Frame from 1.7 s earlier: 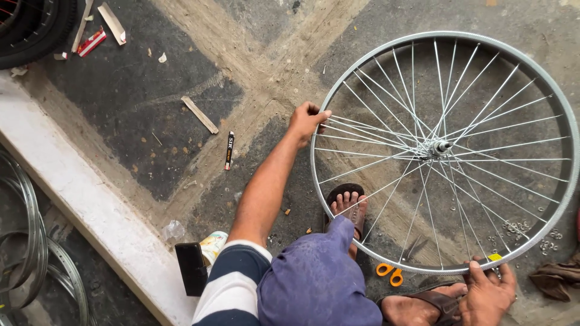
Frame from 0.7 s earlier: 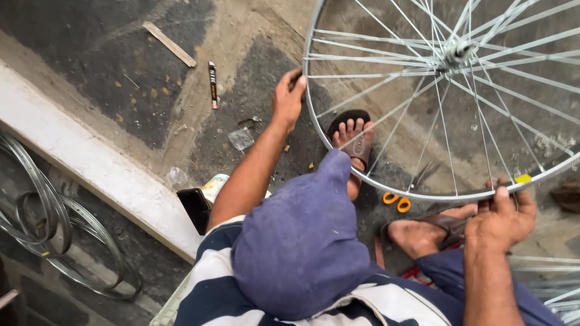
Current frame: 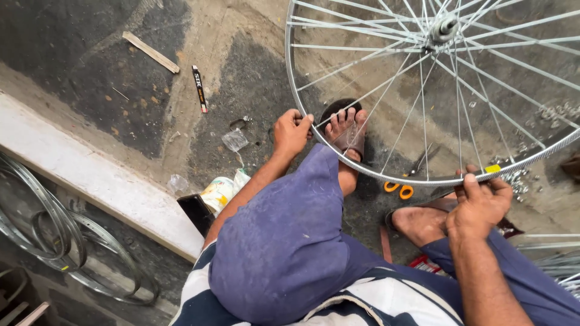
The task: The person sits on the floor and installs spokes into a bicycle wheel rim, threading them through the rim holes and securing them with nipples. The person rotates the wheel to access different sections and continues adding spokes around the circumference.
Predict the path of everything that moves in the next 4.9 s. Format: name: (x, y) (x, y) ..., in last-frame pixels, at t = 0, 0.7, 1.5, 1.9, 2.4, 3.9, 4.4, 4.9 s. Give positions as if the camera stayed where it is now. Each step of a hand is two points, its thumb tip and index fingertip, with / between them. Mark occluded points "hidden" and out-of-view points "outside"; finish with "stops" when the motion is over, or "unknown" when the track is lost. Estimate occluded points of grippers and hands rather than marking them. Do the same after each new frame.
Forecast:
silver spoked bicycle wheel: (444, 33) (445, 52) (437, 45) (433, 50) (425, 55) (448, 53) (432, 36) (429, 36)
left hand: (310, 114)/(307, 119) (293, 57)/(287, 37) (286, 74)/(281, 77) (286, 77)/(282, 78) (287, 78)/(277, 75) (298, 101)/(282, 88) (300, 89)/(290, 78) (300, 80)/(284, 65)
right hand: (468, 177)/(490, 175) (472, 176)/(487, 177) (474, 167)/(492, 165) (476, 168)/(495, 167) (483, 181)/(487, 171) (510, 166)/(498, 165) (505, 155)/(494, 159) (501, 158)/(491, 162)

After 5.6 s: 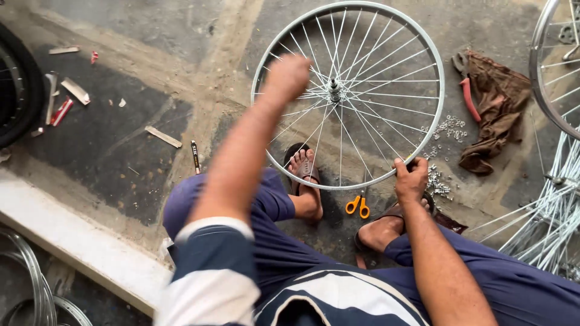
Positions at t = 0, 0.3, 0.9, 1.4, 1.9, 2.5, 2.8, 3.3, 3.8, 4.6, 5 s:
silver spoked bicycle wheel: (344, 94) (341, 91) (342, 83) (341, 83) (341, 82) (341, 90) (341, 90) (334, 91) (335, 87) (336, 83) (333, 80)
left hand: (303, 71)/(306, 70) (305, 96)/(306, 95) (326, 107)/(323, 102) (317, 102)/(320, 105) (307, 98)/(309, 99) (372, 122)/(373, 125) (374, 151)/(366, 149) (381, 154)/(377, 159) (387, 149)/(383, 146) (394, 144)/(390, 144) (392, 139)/(388, 139)
right hand: (399, 160)/(408, 161) (396, 159)/(407, 160) (401, 150)/(406, 152) (399, 147)/(404, 150) (384, 151)/(406, 149) (382, 157)/(406, 152) (418, 152)/(410, 151) (400, 151)/(406, 148) (394, 186)/(394, 186) (442, 148)/(442, 146) (436, 142)/(439, 139)

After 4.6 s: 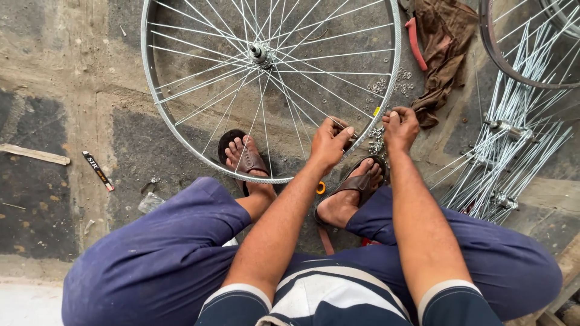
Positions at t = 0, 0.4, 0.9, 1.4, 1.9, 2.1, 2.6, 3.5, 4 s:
small metal spoke fastener: hidden hidden hidden hidden hidden hidden (401, 99) (358, 128) hidden
left hand: (352, 129)/(347, 127) (349, 125)/(344, 123) (350, 126)/(352, 119) (353, 129)/(353, 121) (348, 127)/(348, 119) (350, 127)/(350, 120) (353, 125)/(354, 120) (360, 131)/(361, 123) (360, 133)/(363, 126)
right hand: (393, 112)/(393, 110) (386, 106)/(388, 101) (375, 118)/(376, 114) (392, 119)/(393, 116) (393, 98)/(397, 94) (393, 98)/(395, 94) (402, 99)/(403, 98) (362, 129)/(360, 124) (365, 130)/(364, 124)

